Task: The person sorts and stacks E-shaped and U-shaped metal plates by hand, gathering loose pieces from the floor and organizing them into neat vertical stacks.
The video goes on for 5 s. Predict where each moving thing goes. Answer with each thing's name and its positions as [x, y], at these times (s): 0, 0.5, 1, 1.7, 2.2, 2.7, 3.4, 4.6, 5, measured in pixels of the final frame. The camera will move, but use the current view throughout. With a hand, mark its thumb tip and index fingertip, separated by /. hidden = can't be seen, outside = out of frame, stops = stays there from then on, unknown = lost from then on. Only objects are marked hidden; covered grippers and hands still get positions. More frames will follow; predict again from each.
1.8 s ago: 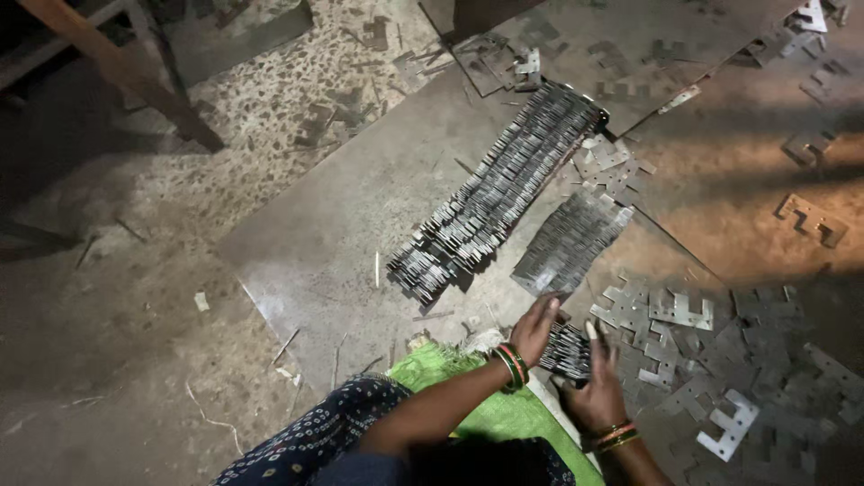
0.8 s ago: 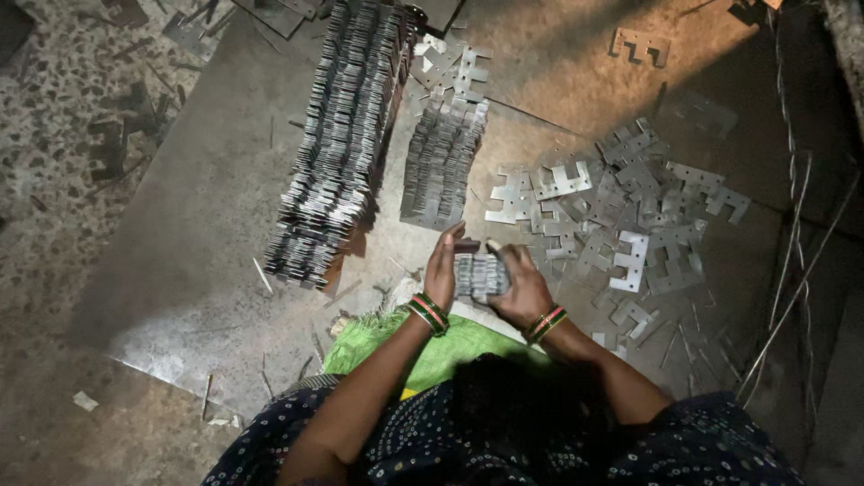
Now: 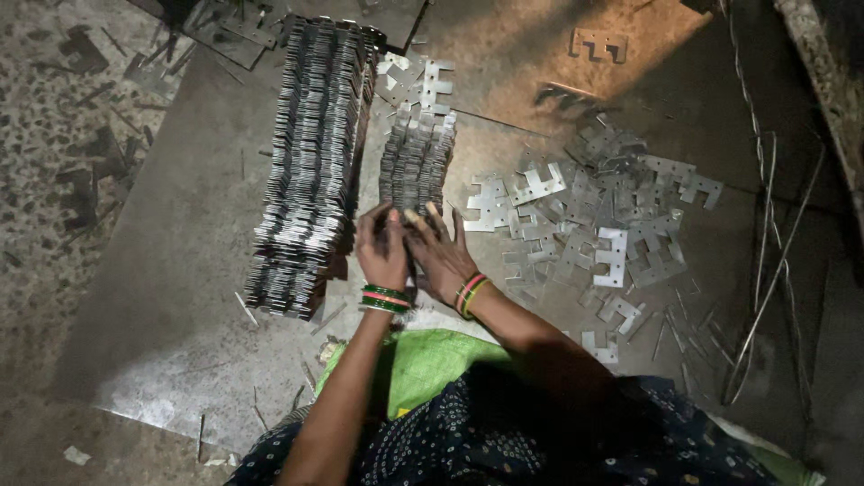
bunch of E-shaped metal plates: hidden hidden hidden [532, 136] [522, 206] [520, 235] [534, 252] [549, 252] [544, 250]
left hand: [397, 216]/[392, 207] [450, 213]/[447, 204] [494, 176]/[491, 158] [541, 152]/[518, 134] [518, 203]/[512, 193] [528, 232]/[518, 215] [542, 238]/[538, 221] [553, 234]/[558, 217] [548, 226]/[555, 216]
right hand: [421, 278]/[407, 229] [504, 226]/[516, 192] [580, 218]/[559, 180] [594, 239]/[577, 211] [595, 252]/[580, 228] [605, 257]/[585, 234] [622, 258]/[641, 255] [626, 253]/[661, 244] [659, 239]/[662, 225]

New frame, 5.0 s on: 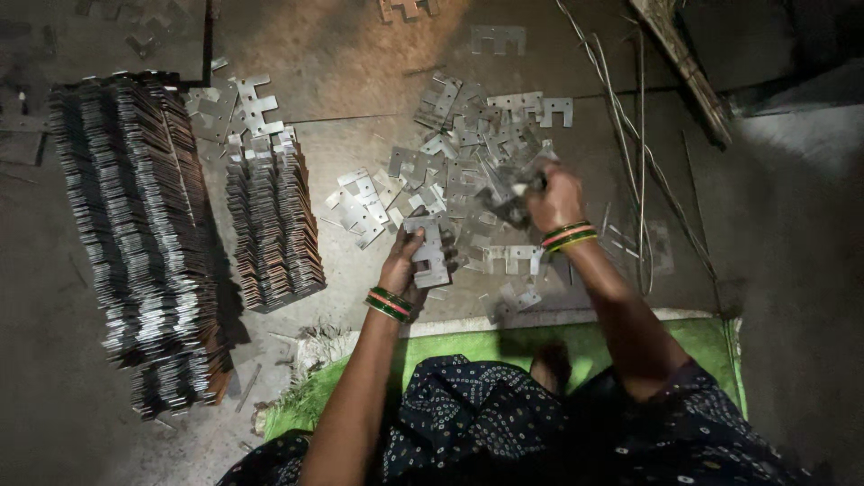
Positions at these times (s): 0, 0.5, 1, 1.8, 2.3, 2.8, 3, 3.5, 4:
bunch of E-shaped metal plates: [428, 251] [418, 245] [415, 253] [395, 261] [385, 261] [388, 260] [383, 262] [370, 274] [368, 279]
handful of loose metal plates: [510, 192] [468, 232] [457, 230] [440, 229] [429, 218] [465, 189] hidden hidden hidden
left hand: [418, 229]/[426, 214] [403, 230]/[408, 210] [375, 227]/[402, 216] [354, 230]/[394, 216] [344, 230]/[384, 222] [333, 230]/[384, 228] [329, 231]/[387, 226] [322, 242]/[375, 236] [319, 249]/[371, 247]
right hand: [527, 192]/[525, 178] [471, 242]/[492, 215] [461, 239]/[460, 219] [430, 248]/[439, 223] [437, 233]/[436, 221] [465, 212]/[473, 195] [455, 223]/[449, 205] [415, 168]/[411, 142] [450, 182]/[414, 159]

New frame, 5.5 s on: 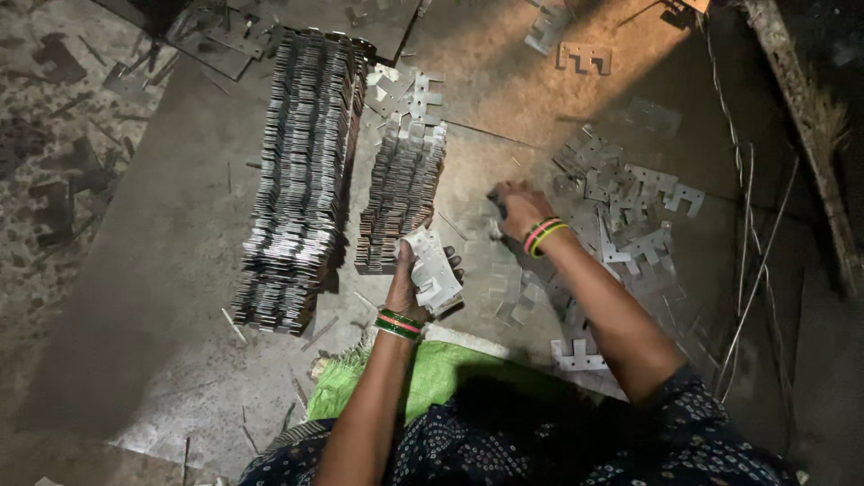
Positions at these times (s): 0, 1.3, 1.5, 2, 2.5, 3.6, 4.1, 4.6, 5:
bunch of E-shaped metal plates: [432, 270] [450, 320] [433, 314] [429, 323] [424, 305] [450, 305] [253, 195] [261, 208] [240, 211]
long metal strip with bent ends: hidden outside outside outside [16, 271] [305, 124] [292, 151] [269, 177] [269, 177]
left hand: [403, 242]/[436, 236] [441, 297]/[441, 287] [376, 315]/[382, 287] outside outside [333, 271]/[299, 252] [312, 314]/[288, 314] [263, 173]/[269, 168] [263, 199]/[227, 180]
right hand: [505, 222]/[496, 197] [458, 314]/[452, 286] [454, 318]/[445, 281] [432, 308]/[436, 283] [447, 309]/[433, 279] [455, 302]/[446, 278] [300, 209]/[280, 169] [297, 220]/[284, 151] [301, 216]/[281, 172]

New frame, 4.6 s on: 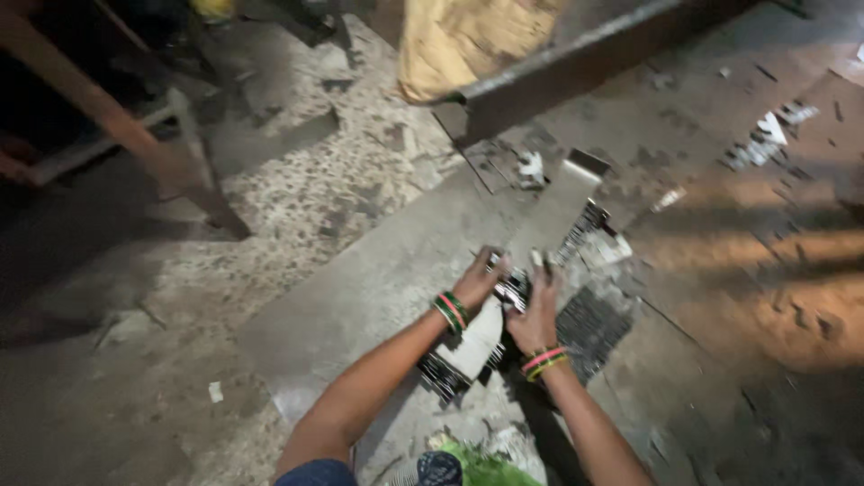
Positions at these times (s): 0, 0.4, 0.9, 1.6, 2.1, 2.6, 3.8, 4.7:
bunch of E-shaped metal plates: [509, 283] [497, 279] [517, 261] [594, 149] [621, 159] [621, 159] [621, 159] [630, 165]
long metal strip with bent ends: [520, 270] [520, 270] [535, 254] [530, 245] [593, 240] [606, 290] [534, 268] [557, 248]
dark bundle of metal plates: hidden hidden hidden hidden hidden outside [601, 184] [624, 178]
left hand: [504, 260]/[502, 258] [500, 277]/[482, 253] [484, 361]/[466, 343] [477, 363]/[462, 349] [550, 383]/[537, 335] outside [498, 398]/[452, 333] [600, 187]/[597, 140]
right hand: [509, 303]/[537, 255] [510, 302]/[518, 266] [520, 287]/[529, 253] [590, 184]/[612, 146] [737, 335]/[740, 294] outside [638, 199]/[662, 182] [625, 197]/[677, 164]

